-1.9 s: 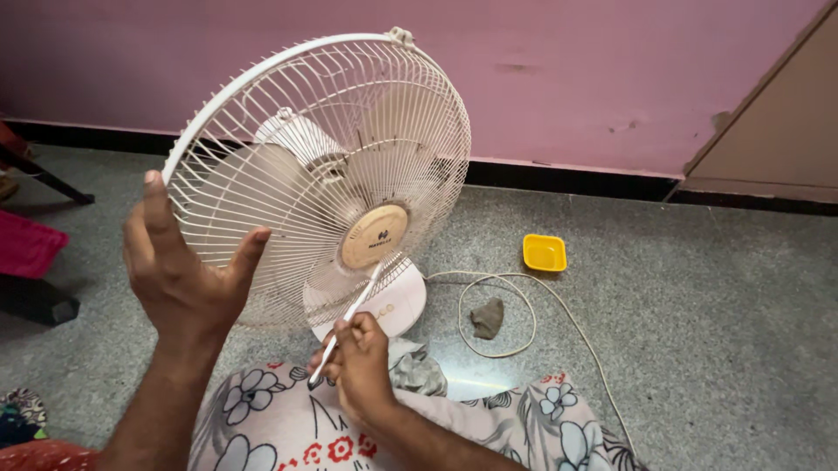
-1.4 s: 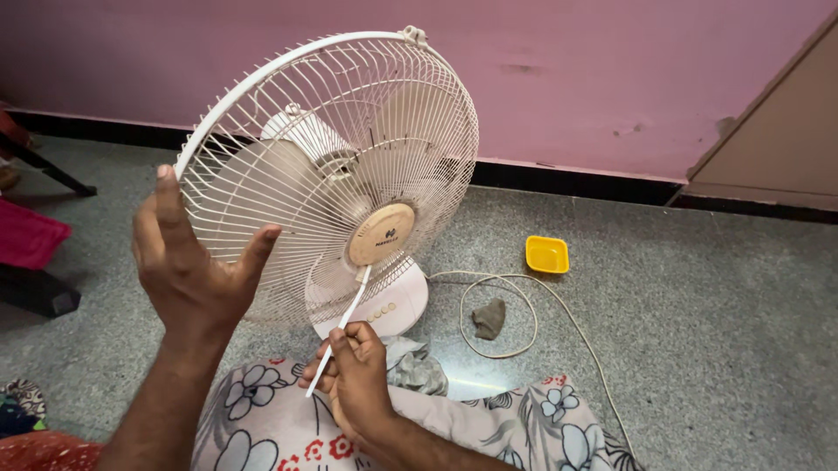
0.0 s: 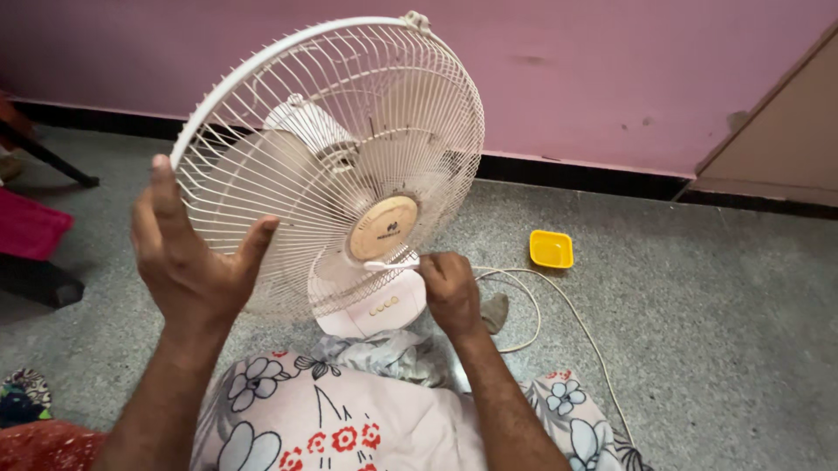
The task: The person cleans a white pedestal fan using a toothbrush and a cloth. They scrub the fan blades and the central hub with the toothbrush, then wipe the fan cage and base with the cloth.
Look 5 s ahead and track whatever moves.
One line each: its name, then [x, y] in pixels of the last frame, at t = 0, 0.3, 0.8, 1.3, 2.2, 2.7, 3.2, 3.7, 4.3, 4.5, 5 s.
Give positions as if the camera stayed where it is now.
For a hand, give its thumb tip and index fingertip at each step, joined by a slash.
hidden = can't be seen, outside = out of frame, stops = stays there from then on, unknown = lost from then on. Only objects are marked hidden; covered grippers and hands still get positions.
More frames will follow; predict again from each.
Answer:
white toothbrush: [411, 266] [424, 263] [409, 267] [402, 268] [394, 275] [375, 294] [414, 243] [419, 237] [380, 263] [367, 254] [341, 238]
left hand: [274, 222]/[163, 165] [283, 225]/[169, 171] [276, 222]/[162, 167] [280, 222]/[164, 167] [279, 223]/[170, 170] [280, 221]/[171, 168] [281, 225]/[168, 167] [279, 223]/[167, 169] [283, 223]/[169, 169] [290, 224]/[178, 175] [261, 221]/[165, 162]
right hand: [424, 272]/[424, 261] [426, 269]/[429, 256] [418, 274]/[420, 263] [416, 274]/[415, 264] [386, 285]/[383, 292] [371, 292]/[367, 301] [405, 258]/[400, 260] [415, 256]/[414, 256] [379, 278]/[371, 286] [370, 256]/[361, 265] [349, 225]/[330, 233]

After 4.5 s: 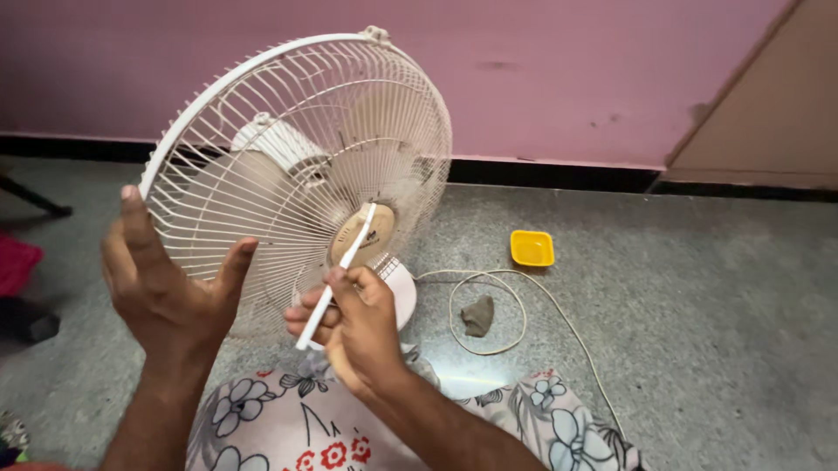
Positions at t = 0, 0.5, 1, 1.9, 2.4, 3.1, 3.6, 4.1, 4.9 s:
white table fan: [316, 201] [302, 216] [280, 212] [297, 208] [302, 215] [305, 213] [303, 215] [297, 214] [291, 214]
white toothbrush: [339, 271] [311, 257] [310, 243] [333, 242] [329, 261] [334, 279] [333, 305] [416, 272] [418, 215]
left hand: [257, 247]/[137, 207] [226, 247]/[123, 196] [228, 254]/[119, 195] [238, 252]/[130, 199] [240, 255]/[139, 204] [239, 254]/[137, 203] [234, 253]/[127, 204] [233, 252]/[128, 200] [231, 253]/[121, 195]
right hand: [342, 273]/[334, 283] [318, 244]/[300, 253] [323, 231]/[298, 242] [337, 233]/[321, 238] [332, 249]/[316, 263] [330, 283]/[322, 291] [323, 326]/[323, 331] [424, 286]/[428, 285] [423, 224]/[429, 223]

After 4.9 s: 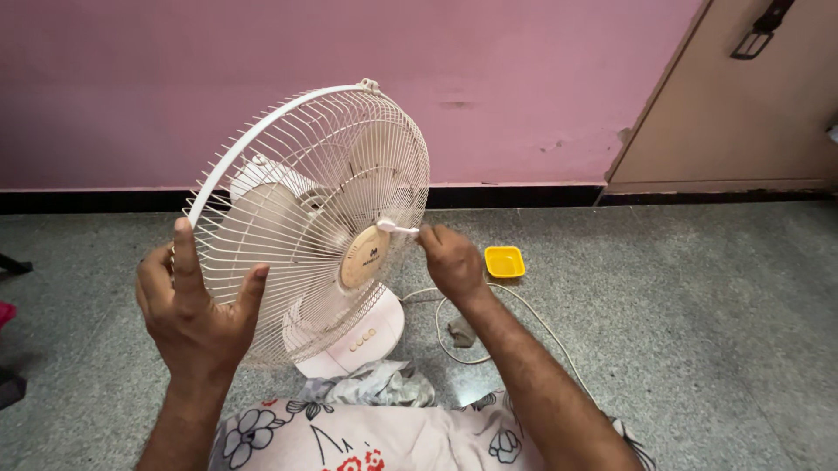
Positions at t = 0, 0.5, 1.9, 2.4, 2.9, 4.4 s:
white table fan: [318, 232] [322, 226] [299, 230] [289, 229] stops
white toothbrush: [414, 232] [353, 329] [384, 276] [368, 275] [376, 270] [382, 283]
left hand: [266, 270]/[182, 223] [264, 266]/[178, 224] [192, 336]/[188, 306] [190, 335]/[185, 308] [189, 338]/[187, 313] [190, 339]/[180, 309]
right hand: [419, 239]/[424, 238] [347, 341]/[342, 348] [385, 296]/[385, 299] [369, 293]/[368, 296] [376, 291]/[374, 290] [387, 295]/[381, 292]

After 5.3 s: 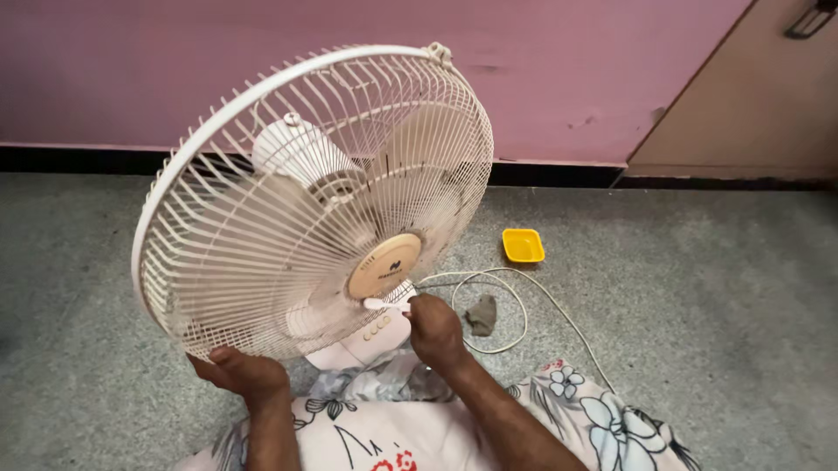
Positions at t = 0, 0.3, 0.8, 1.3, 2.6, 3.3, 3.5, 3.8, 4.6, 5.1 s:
white table fan: [333, 216] [325, 219] [353, 226] [337, 222] [329, 219] [328, 217] [321, 216] [325, 218] [322, 221] [321, 225]
white toothbrush: [399, 307] [431, 291] [453, 277] [446, 274] [436, 252] [395, 227] [384, 213] [389, 237] [389, 204] [410, 209]
left hand: [216, 360]/[188, 313] [206, 358]/[173, 330] [256, 320]/[160, 329] [261, 343]/[182, 367] [200, 362]/[202, 307] [196, 362]/[201, 308] [195, 364]/[202, 308] [197, 362]/[202, 309] [194, 366]/[200, 309] [191, 369]/[198, 308]
right hand: [405, 314]/[414, 314] [438, 304]/[435, 305] [460, 293]/[452, 287] [452, 293]/[446, 288] [443, 303]/[450, 262] [391, 277]/[403, 231] [385, 275]/[393, 230] [390, 289]/[396, 247] [389, 264]/[396, 222] [406, 267]/[413, 224]

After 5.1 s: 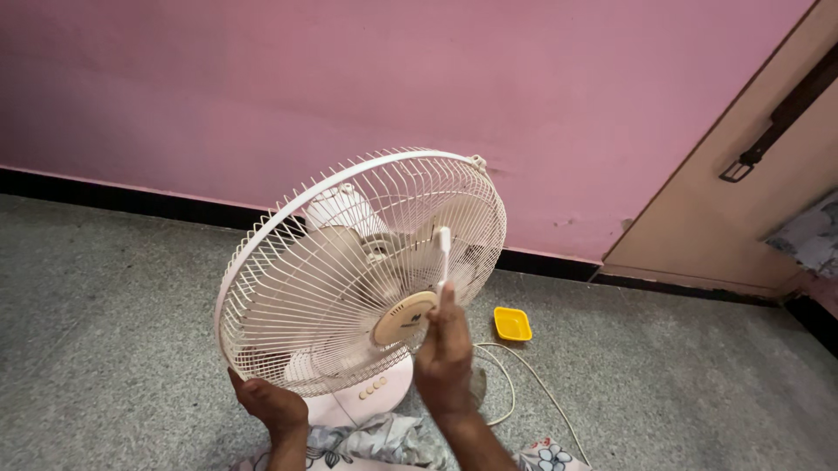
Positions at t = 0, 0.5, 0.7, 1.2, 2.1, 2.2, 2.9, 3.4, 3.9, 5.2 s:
white table fan: [364, 279] [363, 275] [363, 273] [365, 271] [372, 277] [362, 275] [346, 279] [343, 282] [357, 279] [440, 271]
white toothbrush: [443, 272] [443, 257] [434, 293] [477, 295] [520, 298] [519, 297] [500, 296] [489, 297] [493, 292] [478, 289]
left hand: [246, 387]/[246, 339] [245, 386]/[245, 341] [246, 387]/[243, 340] [248, 384]/[241, 344] [274, 381]/[233, 363] [267, 383]/[229, 367] [247, 382]/[211, 366] [245, 382]/[207, 366] [263, 375]/[219, 360] [484, 203]/[451, 145]
right hand: [434, 319]/[444, 284] [433, 303]/[448, 267] [424, 329]/[431, 302] [465, 335]/[483, 305] [516, 329]/[517, 310] [516, 326]/[516, 309] [506, 318]/[508, 304] [495, 313]/[493, 306] [493, 310]/[492, 303] [477, 316]/[483, 290]

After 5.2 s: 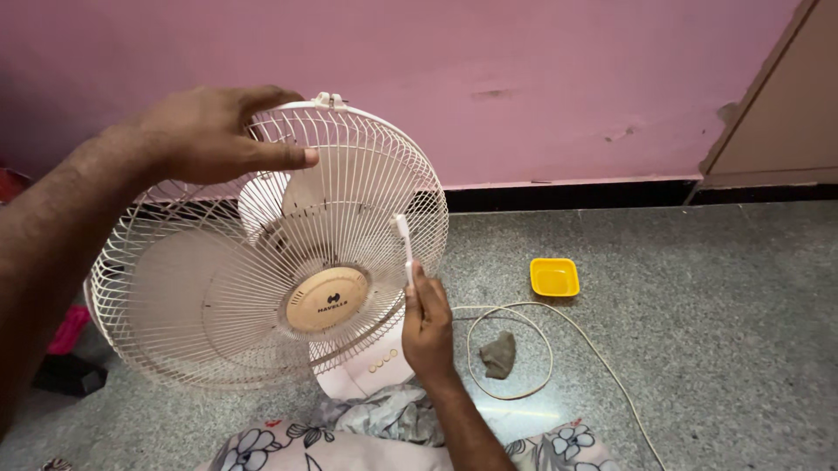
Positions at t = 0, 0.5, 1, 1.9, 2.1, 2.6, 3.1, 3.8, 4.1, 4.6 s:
white table fan: [288, 259] [284, 259] [281, 261] [278, 264] [274, 266] [267, 268] [261, 270] [254, 275] stops
white toothbrush: [409, 260] [394, 272] [402, 257] [395, 256] [380, 269] [369, 278] [366, 269] [354, 276] [342, 291] [356, 277]
left hand: [310, 165]/[287, 95] [310, 168]/[287, 97] [310, 168]/[285, 97] [312, 164]/[285, 98] [309, 162]/[281, 96] [306, 162]/[278, 95] [304, 161]/[275, 94] [297, 167]/[274, 97] [294, 167]/[269, 95] [298, 172]/[274, 100]
right hand: [410, 293]/[414, 260] [393, 305]/[397, 275] [399, 292]/[408, 262] [392, 291]/[404, 258] [370, 305]/[386, 272] [357, 301]/[374, 269] [354, 283]/[372, 259] [338, 281]/[356, 264] [326, 288]/[344, 271] [340, 291]/[359, 273]

